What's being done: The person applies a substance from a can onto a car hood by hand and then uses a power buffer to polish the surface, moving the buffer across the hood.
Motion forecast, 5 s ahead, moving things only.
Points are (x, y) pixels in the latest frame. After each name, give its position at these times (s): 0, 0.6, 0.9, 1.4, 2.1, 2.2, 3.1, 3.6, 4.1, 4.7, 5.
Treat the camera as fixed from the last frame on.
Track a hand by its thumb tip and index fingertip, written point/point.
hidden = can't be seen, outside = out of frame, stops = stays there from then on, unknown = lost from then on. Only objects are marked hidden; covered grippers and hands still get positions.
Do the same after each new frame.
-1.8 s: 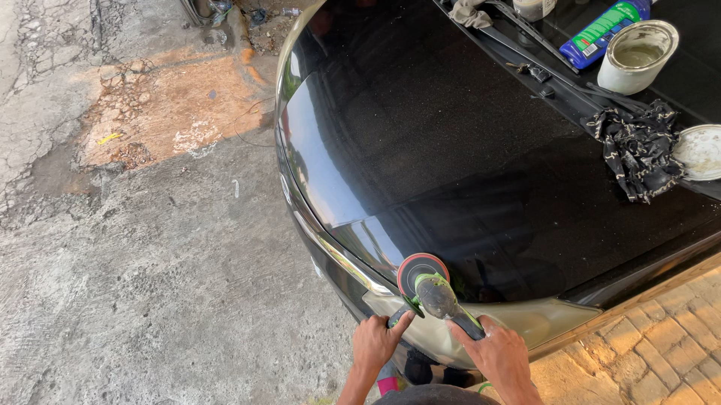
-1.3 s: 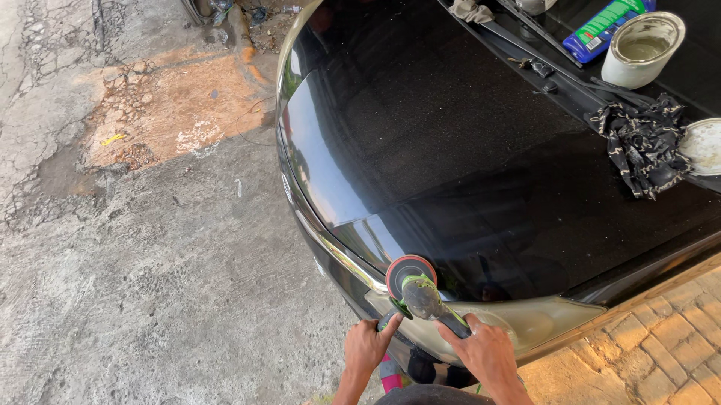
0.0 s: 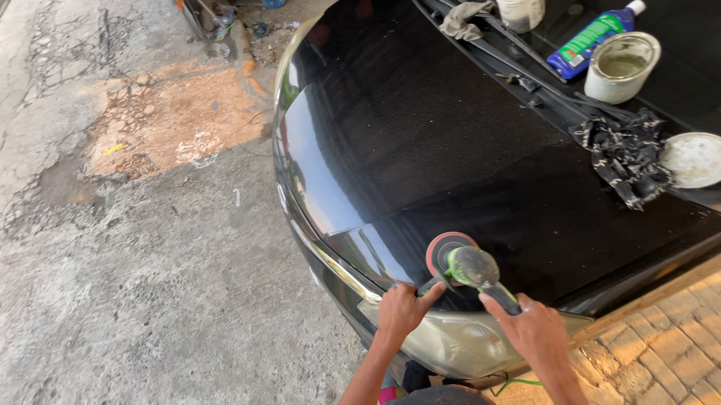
green and gray power buffer: (465, 267) (362, 255) (334, 247) (338, 240) (465, 203) (489, 195) (440, 221) (361, 252) (429, 235) (558, 191) (532, 197)
left hand: (444, 286)/(419, 293) (350, 280)/(337, 307) (326, 273)/(320, 301) (332, 264)/(324, 293) (448, 225)/(420, 252) (471, 216)/(439, 242) (424, 246)/(397, 275) (348, 279)/(338, 310) (413, 261)/(389, 293) (536, 211)/(492, 231) (509, 218)/(469, 240)
right hand: (485, 301)/(516, 312) (376, 278)/(407, 280) (343, 262)/(373, 256) (353, 256)/(383, 241) (487, 226)/(513, 240) (513, 218)/(536, 235) (463, 247)/(492, 248) (376, 274)/(406, 270) (452, 260)/(483, 257) (579, 218)/(608, 237) (554, 226)/(577, 240)

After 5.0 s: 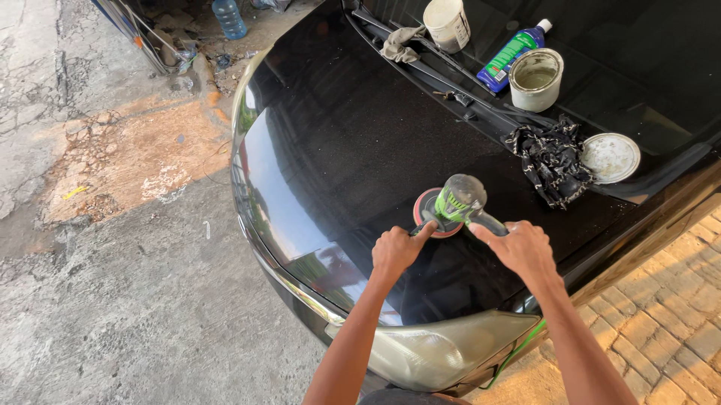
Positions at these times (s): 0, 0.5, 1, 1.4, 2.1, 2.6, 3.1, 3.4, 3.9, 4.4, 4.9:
green and gray power buffer: (455, 202) (363, 241) (324, 264) (403, 248) (456, 245) (375, 277) (337, 305) (388, 301) (497, 284) (413, 315) (352, 323)
left hand: (435, 224)/(405, 248) (350, 263)/(330, 292) (313, 288)/(303, 322) (388, 273)/(365, 303) (434, 270)/(403, 296) (358, 303)/(338, 328) (325, 335)/(311, 364) (372, 330)/(351, 356) (470, 306)/(432, 325) (389, 339)/(363, 364) (335, 350)/(320, 378)
right hand: (474, 228)/(500, 239) (379, 265)/(412, 257) (340, 285)/(373, 275) (422, 275)/(455, 276) (477, 276)/(507, 295) (390, 304)/(421, 309) (351, 332)/(385, 319) (411, 329)/(449, 316) (518, 319)/(554, 340) (435, 357)/(462, 364) (366, 355)/(397, 354)

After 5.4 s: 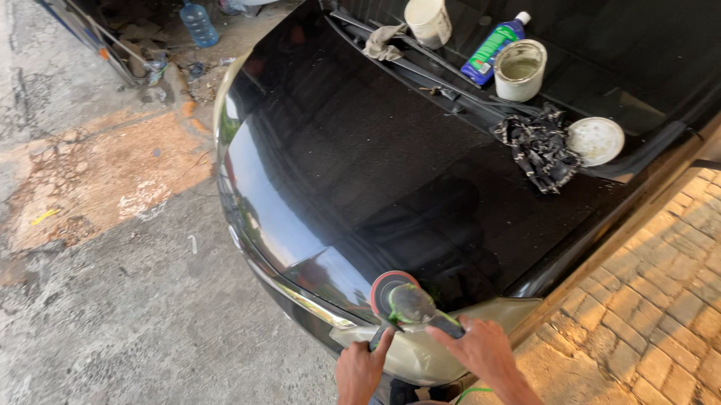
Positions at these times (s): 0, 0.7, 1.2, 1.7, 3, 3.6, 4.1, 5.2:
green and gray power buffer: (408, 303) (481, 283) (379, 302) (319, 306) (352, 304) (308, 315) (268, 306) (293, 302)
left hand: (391, 333)/(372, 355) (457, 308)/(424, 335) (364, 329)/(347, 355) (312, 334)/(308, 357) (341, 331)/(327, 354) (288, 338)/(287, 336) (255, 327)/(245, 345) (273, 320)/(265, 326)
right hand: (431, 332)/(461, 338) (507, 323)/(535, 339) (396, 331)/(431, 329) (330, 330)/(362, 323) (366, 340)/(398, 334) (311, 351)/(342, 353) (265, 337)/(299, 339) (290, 337)/(323, 341)

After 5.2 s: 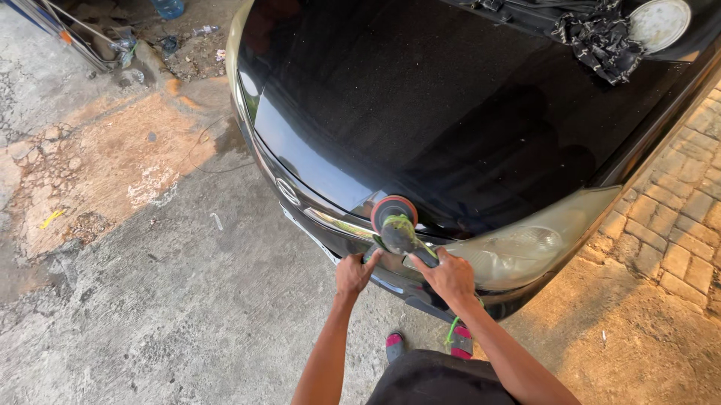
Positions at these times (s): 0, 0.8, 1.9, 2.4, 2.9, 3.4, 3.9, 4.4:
green and gray power buffer: (398, 232) (404, 239) (372, 228) (442, 236) (511, 216) (414, 218) (409, 196) (491, 127)
left hand: (382, 251)/(366, 263) (388, 264)/(373, 283) (359, 253)/(346, 270) (424, 259)/(402, 281) (491, 235)/(456, 254) (400, 244)/(386, 263) (399, 221)/(384, 245) (482, 151)/(457, 180)
right hand: (412, 259)/(439, 259) (420, 269)/(447, 272) (389, 251)/(417, 250) (462, 266)/(487, 265) (528, 254)/(555, 258) (434, 242)/(463, 240) (432, 212)/(461, 205) (520, 145)/(546, 141)

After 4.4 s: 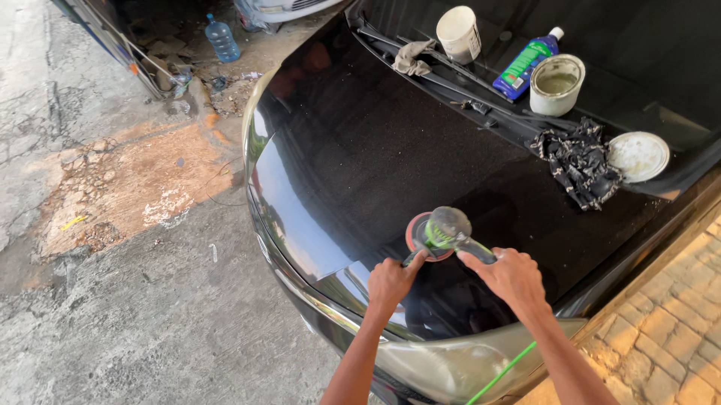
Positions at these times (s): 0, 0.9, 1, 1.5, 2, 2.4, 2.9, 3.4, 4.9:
green and gray power buffer: (442, 231) (368, 265) (351, 272) (321, 293) (381, 256) (454, 224) (543, 178) (504, 205) (389, 259)
left hand: (426, 254)/(402, 276) (358, 288)/(344, 318) (342, 296)/(331, 322) (312, 316)/(308, 349) (366, 278)/(346, 302) (439, 246)/(410, 273) (522, 197)/(487, 228) (486, 227)/(451, 251) (377, 284)/(360, 306)
right hand: (464, 258)/(498, 255) (388, 286)/(418, 277) (369, 293)/(399, 285) (332, 309)/(364, 299) (399, 280)/(434, 272) (476, 249)/(511, 247) (563, 202)/(588, 217) (524, 227)/(555, 236) (409, 280)/(443, 269)

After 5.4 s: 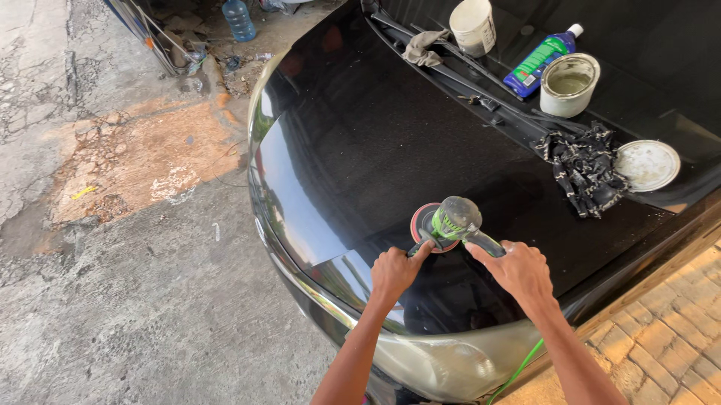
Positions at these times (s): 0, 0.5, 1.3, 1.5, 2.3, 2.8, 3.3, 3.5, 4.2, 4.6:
green and gray power buffer: (451, 223) (552, 195) (453, 241) (415, 252) (334, 293) (394, 270) (480, 244) (531, 233) (484, 266) (386, 302)
left hand: (433, 245)/(404, 271) (527, 216)/(484, 236) (437, 266)/(409, 292) (402, 277)/(379, 306) (325, 322)/(314, 354) (381, 295)/(359, 329) (461, 268)/(429, 291) (508, 254)/(469, 273) (462, 289)/(428, 310) (368, 329)/(350, 350)
right hand: (470, 250)/(505, 251) (572, 222)/(604, 236) (476, 270)/(512, 271) (437, 278)/(473, 271) (346, 316)/(377, 305) (415, 297)/(452, 287) (501, 273)/(540, 273) (555, 265)/(585, 284) (506, 304)/(538, 321) (401, 335)/(437, 336)

